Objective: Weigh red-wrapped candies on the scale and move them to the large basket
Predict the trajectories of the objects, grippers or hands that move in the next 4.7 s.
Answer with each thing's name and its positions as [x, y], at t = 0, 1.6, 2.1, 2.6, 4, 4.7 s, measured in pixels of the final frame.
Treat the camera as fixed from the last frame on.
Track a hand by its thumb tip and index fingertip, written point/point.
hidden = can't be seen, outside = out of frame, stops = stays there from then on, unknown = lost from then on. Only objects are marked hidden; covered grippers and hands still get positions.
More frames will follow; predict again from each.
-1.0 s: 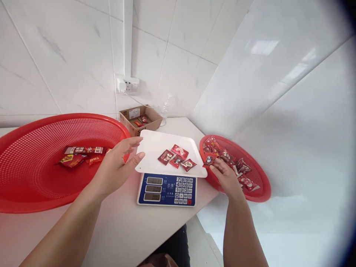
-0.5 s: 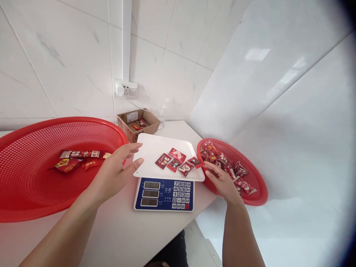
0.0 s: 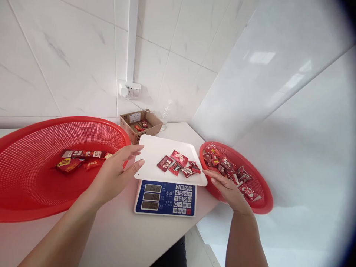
pink dotted packet: hidden hidden hidden [228, 169] [213, 160] [172, 174]
right hand: [210, 177]/[202, 171] [214, 173]/[211, 172] [214, 178]/[208, 174] [233, 168]/[228, 163] [215, 156]/[212, 155] [213, 177]/[212, 175]

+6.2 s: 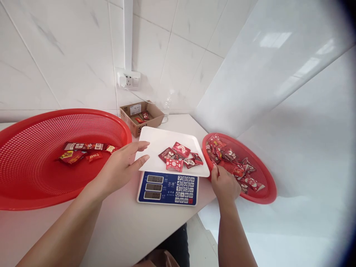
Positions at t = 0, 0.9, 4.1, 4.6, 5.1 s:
large red basket: [61, 157] [61, 157] hidden outside outside

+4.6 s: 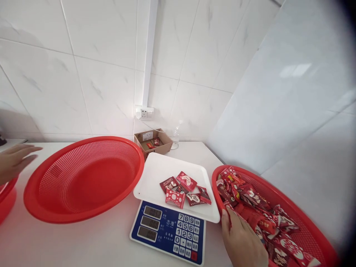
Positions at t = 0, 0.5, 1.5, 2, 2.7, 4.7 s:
dark red snack packet: [169, 184] [169, 184] [162, 181] [138, 174] [105, 163] [105, 163]
pink-red snack packet: [186, 181] [186, 181] [186, 181] [186, 181] [183, 178] [99, 171]
dark red packet with cream label: [194, 199] [194, 199] [194, 199] [194, 199] [197, 198] [101, 183]
small maroon packet: [204, 195] [204, 195] [204, 195] [204, 195] [205, 196] [125, 173]
pink dotted packet: [175, 198] [175, 198] [177, 199] [147, 194] [97, 186] hidden

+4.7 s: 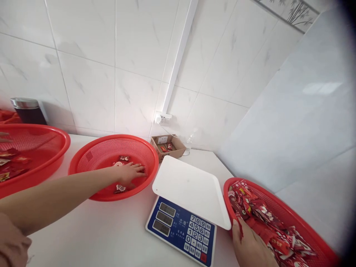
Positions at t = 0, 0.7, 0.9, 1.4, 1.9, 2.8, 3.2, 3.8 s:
red and white patterned candy: hidden hidden hidden hidden hidden [201, 188] [182, 184] [182, 184]
dark red candy with gold lettering: hidden hidden hidden hidden hidden [215, 180] [197, 182] [198, 183]
left hand: [135, 184]/[144, 174] [182, 218]/[179, 222] outside [186, 235]/[196, 231] [172, 215]/[183, 204] [169, 194]/[178, 182] stops
right hand: [236, 222]/[238, 219] [234, 223]/[238, 220] [235, 221]/[239, 220] [240, 219]/[238, 212] [232, 206]/[233, 192] [211, 182]/[210, 177] [197, 184]/[197, 176] [202, 192]/[199, 180]

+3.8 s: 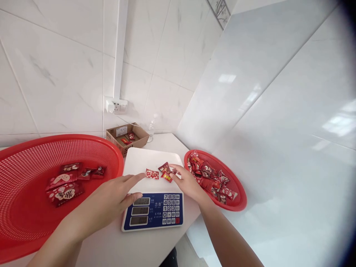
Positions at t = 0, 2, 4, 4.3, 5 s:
red candy with yellow lettering: [167, 177] [162, 187] stops
right hand: [171, 174]/[166, 165] [213, 184]/[210, 177] [196, 186]/[195, 186] [196, 167]/[196, 159] [206, 159]/[205, 156]

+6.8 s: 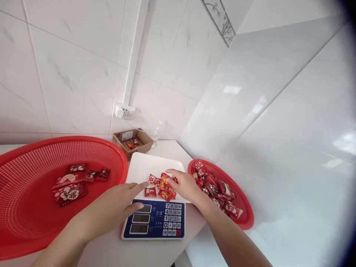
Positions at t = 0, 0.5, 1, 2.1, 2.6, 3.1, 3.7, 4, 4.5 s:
red candy with white lettering: [167, 177] [167, 177] [166, 176] [198, 171] hidden hidden hidden hidden hidden
round pink and white packet: hidden hidden hidden hidden hidden hidden [207, 170] [207, 169] [183, 166]
right hand: [167, 179]/[164, 173] [175, 177]/[171, 173] [165, 182]/[165, 171] [201, 170]/[196, 167] [207, 188]/[207, 181] [194, 182]/[191, 180] [207, 173]/[208, 175] [207, 171]/[207, 174] [187, 167]/[185, 163]

